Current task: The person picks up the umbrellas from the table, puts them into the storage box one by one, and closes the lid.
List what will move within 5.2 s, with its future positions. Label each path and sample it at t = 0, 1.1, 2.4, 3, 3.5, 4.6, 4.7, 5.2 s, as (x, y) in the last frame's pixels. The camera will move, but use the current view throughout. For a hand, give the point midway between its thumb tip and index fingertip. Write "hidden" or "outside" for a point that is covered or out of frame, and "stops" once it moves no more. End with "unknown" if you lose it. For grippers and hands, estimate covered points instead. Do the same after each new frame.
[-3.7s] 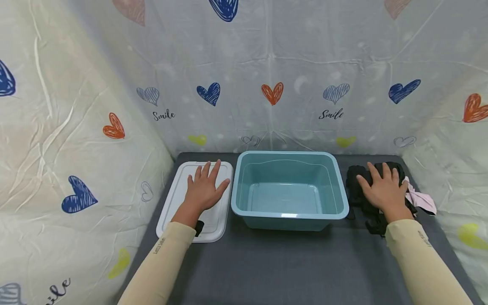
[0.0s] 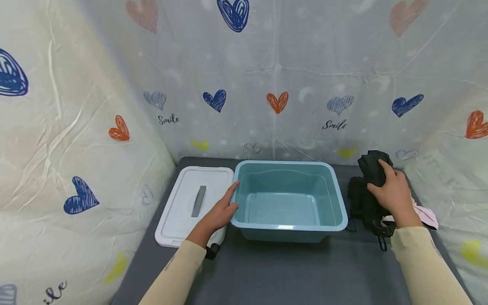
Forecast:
bulky black folded umbrella: (378, 177) (330, 171) (285, 188) (277, 193) (272, 191) (264, 199) (263, 199) (261, 203)
right hand: (357, 170) (310, 162) (262, 180) (254, 185) (249, 183) (241, 190) stops

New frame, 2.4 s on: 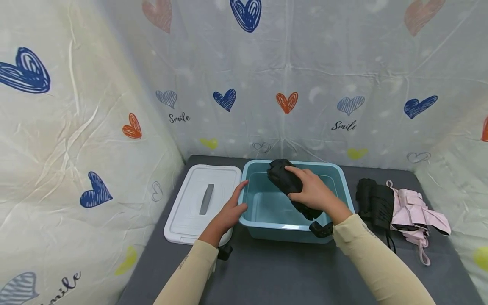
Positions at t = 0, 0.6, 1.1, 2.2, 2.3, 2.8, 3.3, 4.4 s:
bulky black folded umbrella: (294, 188) (285, 192) (280, 190) (271, 198) (271, 199) (269, 203) (262, 206) (265, 206)
right hand: (271, 180) (262, 184) (257, 182) (249, 189) (249, 190) (249, 192) (246, 191) (261, 184)

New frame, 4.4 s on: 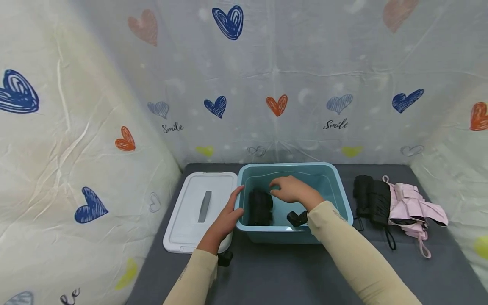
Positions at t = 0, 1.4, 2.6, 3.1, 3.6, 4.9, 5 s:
right hand: (255, 188) (293, 176) (330, 170) (341, 174) (350, 180) (356, 191) (356, 191)

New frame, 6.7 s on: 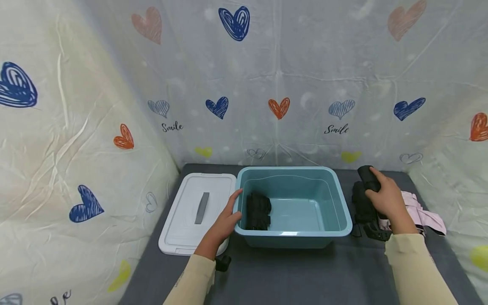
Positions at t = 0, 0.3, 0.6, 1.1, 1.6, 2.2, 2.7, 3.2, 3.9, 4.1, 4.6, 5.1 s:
black folded umbrella with wrist loop: (374, 187) (367, 181) (359, 177) (335, 177) (311, 182) (295, 188) (290, 190) (286, 192) (282, 198) (281, 199) (279, 212) (277, 216)
right hand: (353, 177) (345, 172) (336, 169) (312, 169) (287, 176) (272, 182) (267, 185) (264, 187) (262, 192) stops

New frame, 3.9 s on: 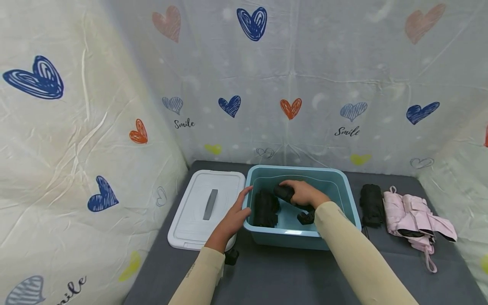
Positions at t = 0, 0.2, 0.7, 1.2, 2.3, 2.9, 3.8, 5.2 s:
black folded umbrella with wrist loop: (291, 197) (290, 199) (287, 211) stops
right hand: (271, 190) (271, 192) (270, 190) (272, 192) (282, 186) (295, 185) (314, 181) (346, 181)

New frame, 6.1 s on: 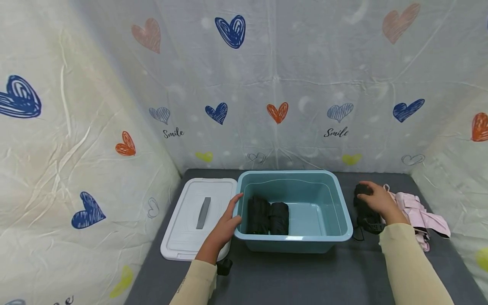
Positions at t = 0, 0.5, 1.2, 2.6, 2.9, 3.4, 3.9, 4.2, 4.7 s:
slim black folded umbrella: (365, 204) (365, 203) (364, 204) (362, 208) (359, 206) (358, 198) (359, 193) (358, 191) (352, 190)
right hand: (341, 187) (344, 190) (344, 194) (341, 201) (337, 199) (337, 191) (339, 186) (338, 183) (332, 183)

